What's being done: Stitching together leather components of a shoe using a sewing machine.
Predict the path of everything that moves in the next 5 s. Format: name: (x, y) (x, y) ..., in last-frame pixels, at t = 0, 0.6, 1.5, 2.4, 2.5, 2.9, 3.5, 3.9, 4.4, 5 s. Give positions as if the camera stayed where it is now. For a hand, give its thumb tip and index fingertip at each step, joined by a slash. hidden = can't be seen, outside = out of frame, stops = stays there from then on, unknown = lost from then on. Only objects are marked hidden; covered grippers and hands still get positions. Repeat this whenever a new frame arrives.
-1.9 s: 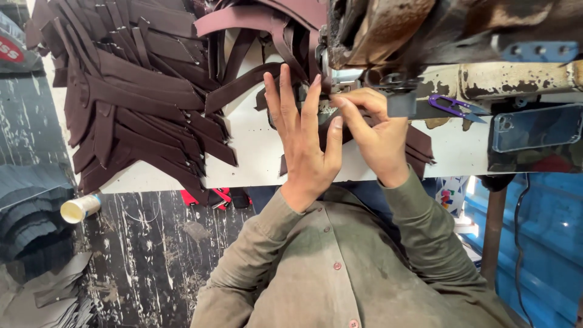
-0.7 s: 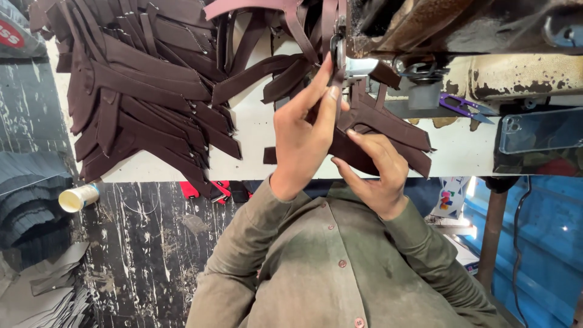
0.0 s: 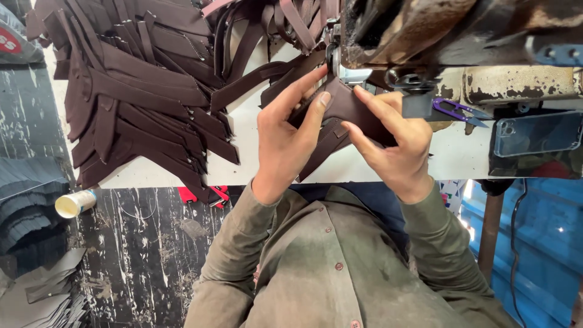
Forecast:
brown leather sandal upper: (344, 105) (347, 78) (337, 88) (336, 85) (335, 85) (328, 46) (303, 45) (320, 55) (305, 52) (297, 54)
left hand: (324, 97)/(320, 67) (312, 83)/(319, 54) (325, 68)/(328, 53) (322, 44)/(338, 31) (323, 44)/(338, 30) (321, 59)/(332, 36) (325, 73)/(322, 48) (306, 46)/(309, 12) (328, 95)/(328, 58) (325, 87)/(319, 47)
right hand: (345, 128)/(358, 91) (363, 101)/(388, 77) (341, 107)/(350, 67) (343, 98)/(350, 67) (341, 98)/(349, 65) (363, 87)/(366, 64) (376, 80)/(379, 68) (377, 78)/(382, 76) (338, 123)/(336, 116) (351, 110)/(352, 107)

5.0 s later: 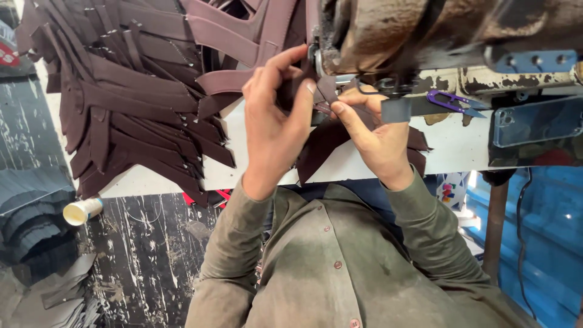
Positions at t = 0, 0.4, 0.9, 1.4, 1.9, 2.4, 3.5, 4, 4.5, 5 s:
brown leather sandal upper: (278, 55) (255, 42) (275, 45) (195, 25) stops
brown leather sandal upper: (328, 138) (328, 138) (328, 138) (351, 118) (329, 161) (324, 149) (328, 87) (304, 89) (307, 95) (315, 84)
left hand: (308, 86)/(297, 47) (313, 40)/(325, 19) (328, 125)/(317, 85) (321, 128)/(321, 119) (331, 130)/(327, 105) (310, 94)/(301, 63) (304, 78)/(302, 52) (296, 93)/(296, 61) (303, 82)/(297, 58) (292, 49)/(292, 24)
right hand: (337, 108)/(338, 105) (326, 98)/(327, 96) (333, 95)/(328, 87) (359, 144)/(372, 105) (339, 170)/(353, 154) (322, 163)/(338, 137) (333, 101)/(345, 68) (308, 128)/(320, 87) (325, 109)/(328, 68) (332, 96)/(334, 67)

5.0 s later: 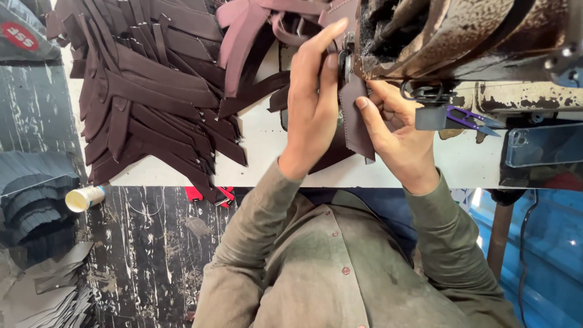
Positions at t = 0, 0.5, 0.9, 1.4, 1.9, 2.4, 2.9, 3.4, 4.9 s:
brown leather sandal upper: (353, 91) (307, 52) (295, 39) (344, 49) (353, 89) (354, 94) (314, 35) (314, 42) (275, 58)
brown leather sandal upper: (358, 143) (358, 143) (358, 143) (358, 143) (358, 143) (358, 143) (358, 143) (358, 143) (382, 134)
left hand: (330, 56)/(334, 33) (331, 86)/(333, 71) (331, 77)/(332, 56) (326, 42)/(337, 13) (335, 90)/(340, 70) (337, 106)/(332, 65) (346, 61)/(365, 25) (343, 128)/(347, 89) (364, 146)/(363, 139)
right hand: (360, 104)/(365, 77) (378, 90)/(378, 74) (386, 84)/(401, 83) (380, 89)/(385, 82) (370, 109)/(372, 106) (363, 118)/(366, 116) (357, 108)/(360, 103) (356, 102)/(355, 94) (398, 146)/(407, 130)

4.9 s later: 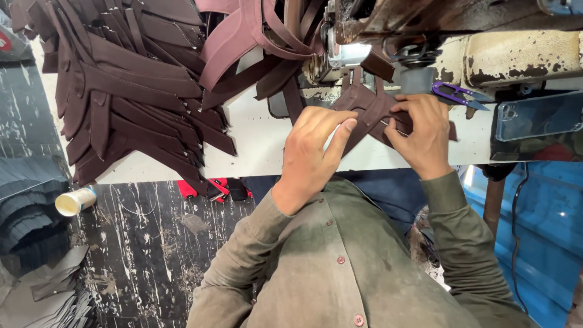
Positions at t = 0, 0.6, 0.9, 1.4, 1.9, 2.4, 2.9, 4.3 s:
brown leather sandal upper: (372, 111) (362, 138) (336, 139) (336, 114) (338, 75) (326, 61) (327, 67) (305, 1)
left hand: (352, 124)/(352, 117) (360, 132)/(360, 124) (322, 90)/(314, 49) (320, 79)/(309, 36) (319, 73)/(316, 44) (308, 76)/(309, 39) (318, 57)/(316, 30) (322, 46)/(322, 17)
right hand: (390, 125)/(398, 108) (371, 156)/(373, 135) (328, 160)/(342, 130) (332, 133)/(344, 97) (345, 99)/(357, 58) (338, 103)/(346, 71) (333, 97)/(342, 51) (371, 62)/(382, 65)

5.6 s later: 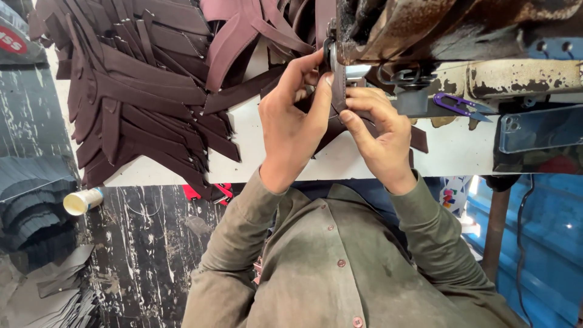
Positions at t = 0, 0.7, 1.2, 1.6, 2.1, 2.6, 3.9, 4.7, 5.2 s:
brown leather sandal upper: (335, 91) (333, 107) (325, 80) (270, 35) (276, 42) (239, 28) stops
brown leather sandal upper: (332, 132) (332, 132) (332, 132) (332, 132) (332, 132) (361, 113) (335, 126) (342, 84) (341, 76)
left hand: (328, 78)/(324, 54) (324, 81)/(317, 55) (321, 76)/(322, 38) (334, 53)/(346, 22) (344, 123)/(327, 80) (317, 125)/(329, 107) (320, 118)/(318, 85) (317, 83)/(317, 56) (314, 86)/(316, 51)
right hand: (344, 117)/(346, 106) (347, 117)/(347, 113) (349, 102)/(352, 101) (347, 94)/(350, 94) (343, 96)/(344, 90) (370, 124)/(381, 106) (338, 151)/(350, 116) (360, 113)/(375, 77) (400, 106)/(394, 103)

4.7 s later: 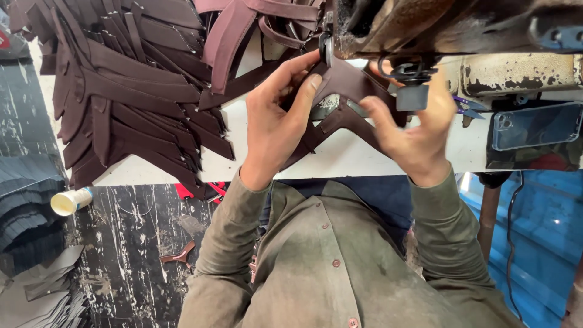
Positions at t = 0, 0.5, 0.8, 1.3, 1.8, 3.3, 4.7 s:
brown leather sandal upper: (342, 80) (337, 72) (331, 71) (318, 90) (328, 81) (275, 36) (319, 85)
left hand: (315, 79)/(314, 51) (311, 83)/(314, 46) (306, 79)/(309, 53) (314, 73)/(310, 45) (308, 48)/(313, 17) (307, 65)/(305, 46) (312, 92)/(309, 53)
right hand: (359, 110)/(375, 74) (401, 103)/(394, 100) (320, 126)/(338, 86) (331, 115)/(340, 74) (344, 100)/(343, 62) (355, 71)/(358, 66) (341, 112)/(333, 117)

